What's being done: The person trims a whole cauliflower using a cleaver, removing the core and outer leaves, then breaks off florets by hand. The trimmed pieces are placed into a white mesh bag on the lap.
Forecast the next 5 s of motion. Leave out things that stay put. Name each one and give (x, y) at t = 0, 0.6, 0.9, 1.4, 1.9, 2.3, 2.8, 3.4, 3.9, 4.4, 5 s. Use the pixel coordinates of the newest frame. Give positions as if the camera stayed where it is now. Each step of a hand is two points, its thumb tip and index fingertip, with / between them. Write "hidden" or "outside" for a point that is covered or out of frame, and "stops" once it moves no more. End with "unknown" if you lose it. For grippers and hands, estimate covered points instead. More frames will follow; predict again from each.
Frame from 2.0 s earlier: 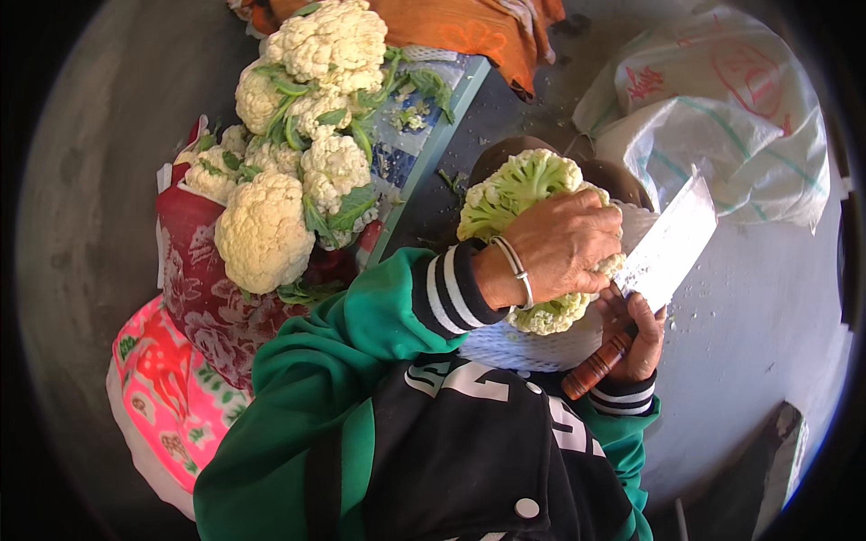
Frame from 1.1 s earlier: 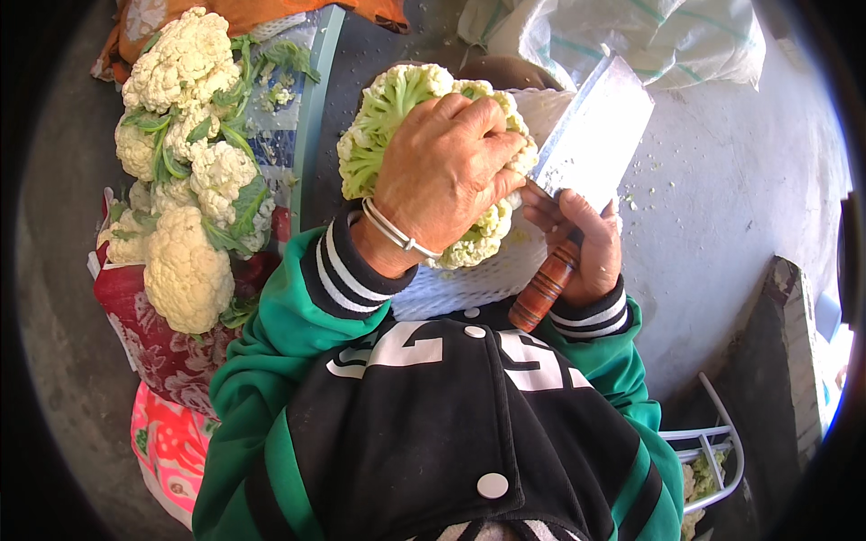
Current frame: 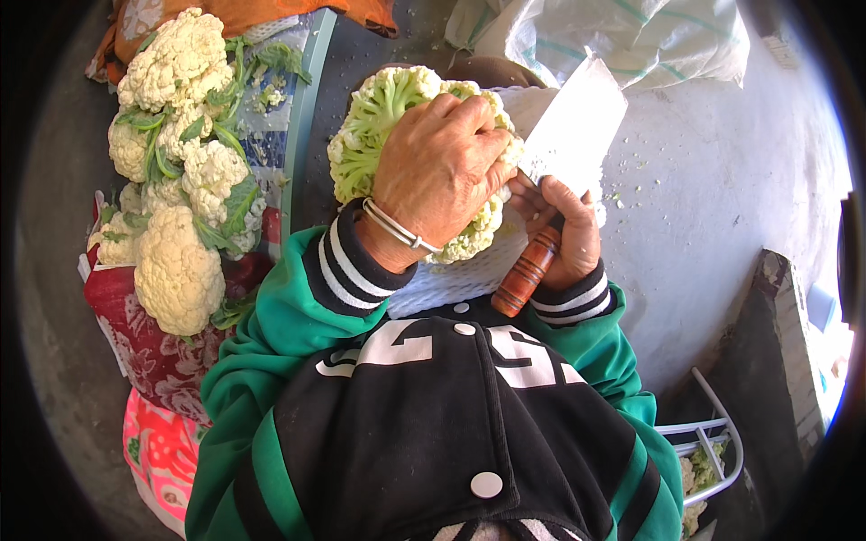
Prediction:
trimmed cauliflower head: (403, 149) (413, 151) (404, 145) (354, 157) (361, 191) (368, 190) (366, 197) stops
cleaver with wooden handle: (566, 153) (610, 161) (643, 149) outside (288, 75) (286, 117) (282, 108) (271, 117) (273, 128) (300, 120) (278, 120)
left hand: (509, 166)/(504, 140) (526, 198)/(519, 150) (523, 184)/(540, 159) (460, 194)/(440, 126) (333, 183)/(315, 167) (335, 179)/(325, 179) (330, 155)/(307, 150) (329, 175)/(308, 147) (333, 195)/(323, 173) (335, 205)/(336, 199) (320, 194)/(304, 175)
right hand: (547, 181)/(539, 158) (592, 182)/(589, 171) (625, 158)/(613, 147) (439, 27)/(459, 2) (367, 81)/(367, 76) (386, 92)/(379, 86) (397, 107)/(388, 99) (397, 111)/(388, 103) stops

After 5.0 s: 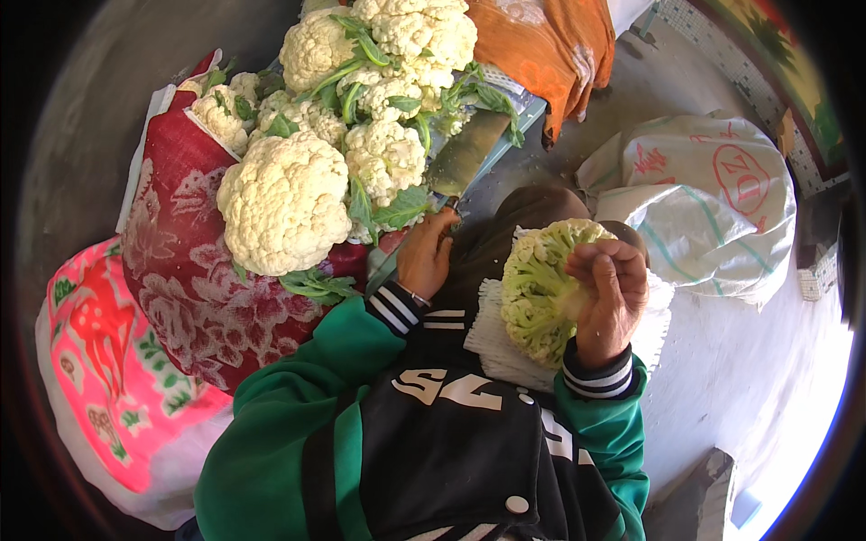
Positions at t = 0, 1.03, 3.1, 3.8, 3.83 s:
trimmed cauliflower head: (549, 291) (546, 292) hidden (513, 150) (516, 155)
cleaver with wooden handle: (465, 160) (464, 138) hidden hidden hidden
left hand: (452, 241)/(456, 219) (446, 203)/(449, 182) unknown
right hand: (605, 253)/(601, 243) (608, 254)/(605, 244) (623, 305)/(617, 278) (569, 197)/(636, 124) (603, 205)/(668, 144)

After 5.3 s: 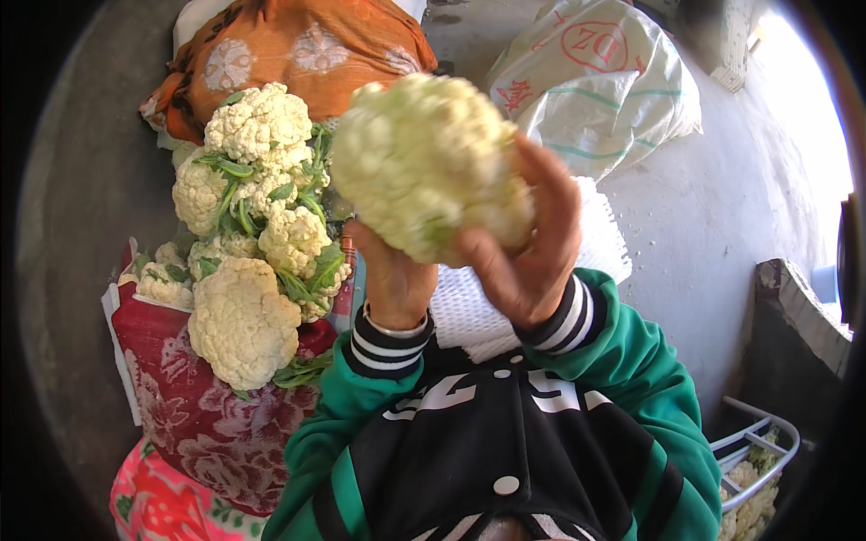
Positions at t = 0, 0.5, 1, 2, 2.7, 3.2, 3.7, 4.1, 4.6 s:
trimmed cauliflower head: (430, 165) hidden hidden (490, 118) (538, 77) (536, 94) (542, 94) (553, 104) (490, 112)
right hand: (450, 231)/(519, 131) (531, 128)/(518, 36) (483, 207)/(463, 102) (607, 145)/(540, 103) (618, 103)/(580, 72) (629, 114)/(578, 81) (626, 112)/(581, 81) (629, 120)/(576, 88) (618, 102)/(594, 91)

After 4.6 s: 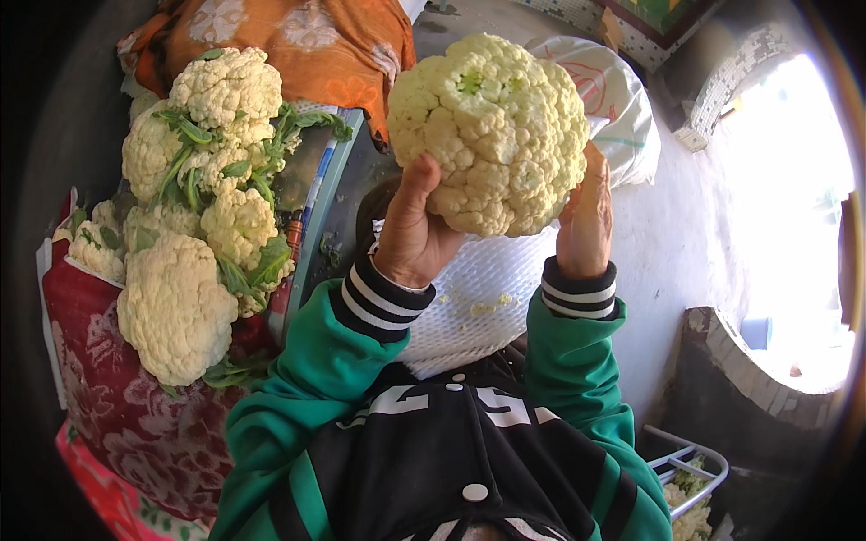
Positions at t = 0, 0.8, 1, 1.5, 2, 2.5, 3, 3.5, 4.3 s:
trimmed cauliflower head: (487, 135) (432, 266) (427, 268) (446, 276) (452, 285) (457, 290) (459, 294) (452, 291) (452, 291)
cleaver with wooden handle: (300, 179) (300, 179) (300, 179) (300, 179) (304, 169) (302, 170) (297, 173) (309, 179) (520, 167)
left hand: (423, 155)/(463, 115) (428, 264)/(429, 242) (422, 270)/(405, 246) (458, 297)/(436, 252) (327, 221)/(318, 198) (306, 219)/(303, 196) (296, 197)/(289, 173) (299, 224)/(298, 189) (487, 244)/(511, 191)
right hand: (603, 153)/(577, 135) (504, 297)/(491, 289) (493, 284)/(501, 284) (480, 229)/(469, 204) (489, 246)/(477, 222) (492, 258)/(484, 230) (495, 256)/(480, 227) (505, 224)/(484, 205) (512, 193)/(466, 206)

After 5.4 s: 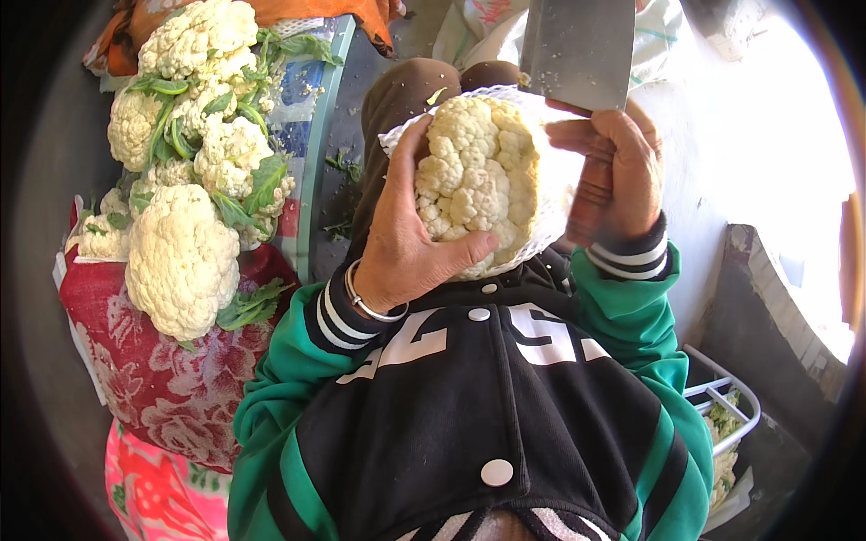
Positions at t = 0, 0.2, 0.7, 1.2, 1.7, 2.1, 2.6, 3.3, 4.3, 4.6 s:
trimmed cauliflower head: (476, 183) (473, 181) (476, 162) (470, 167) (471, 159) (475, 167) (474, 163) (474, 159) (480, 167) (478, 167)
cleaver with wooden handle: (582, 70) (586, 74) (637, 76) (577, 81) (578, 110) (573, 104) (562, 98) (554, 91) (553, 107) (550, 109)
left hand: (495, 238)/(432, 121) (490, 228)/(430, 115) (498, 198)/(429, 109) (478, 201)/(436, 126) (484, 202)/(438, 128) (494, 213)/(447, 130) (491, 207)/(449, 125) (486, 199)/(452, 129) (491, 211)/(454, 126) (495, 212)/(467, 145)
right hand: (598, 117)/(580, 114) (585, 128)/(575, 132) (625, 135)/(618, 140) (584, 150)/(573, 142) (570, 164)/(550, 155) (555, 146)/(550, 137) (549, 146)/(544, 140) (548, 140)/(545, 134) (551, 150)/(549, 147) (551, 149)/(547, 147)

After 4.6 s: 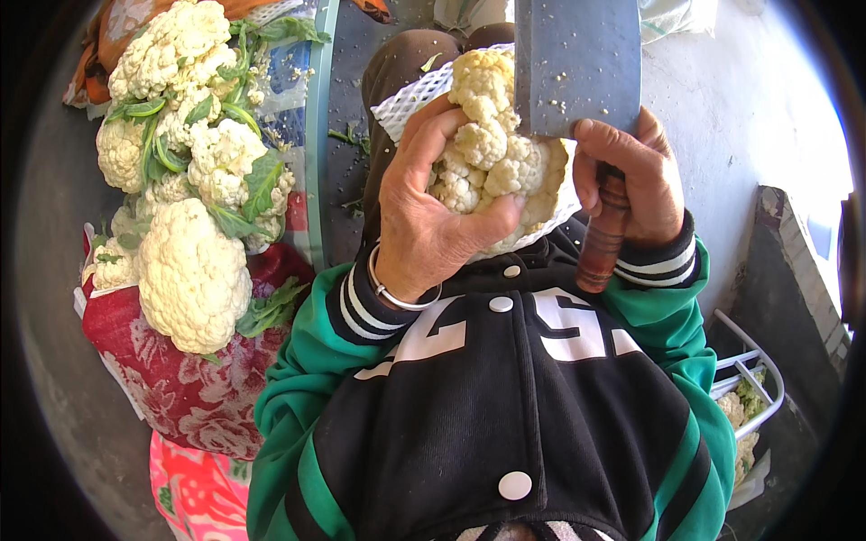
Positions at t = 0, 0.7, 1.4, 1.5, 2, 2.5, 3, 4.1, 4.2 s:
trimmed cauliflower head: (492, 149) (500, 149) (479, 147) (479, 149) (478, 151) (492, 154) (488, 156) (491, 169) (492, 169)
cleaver with wooden handle: (579, 85) (604, 84) (576, 116) (575, 119) (578, 125) (593, 119) (592, 118) (577, 123) (576, 123)
left hand: (516, 203)/(477, 121) (516, 201)/(477, 118) (502, 189)/(460, 101) (504, 193)/(461, 104) (509, 197)/(464, 114) (514, 207)/(470, 117) (508, 214)/(472, 119) (516, 224)/(484, 133) (516, 225)/(484, 133)
right hand: (579, 124)/(573, 120) (606, 111)/(580, 117) (584, 168)/(560, 160) (583, 173)/(558, 168) (579, 168)/(547, 164) (600, 161)/(568, 151) (590, 160)/(573, 150) (576, 166)/(567, 173) (576, 166)/(568, 173)

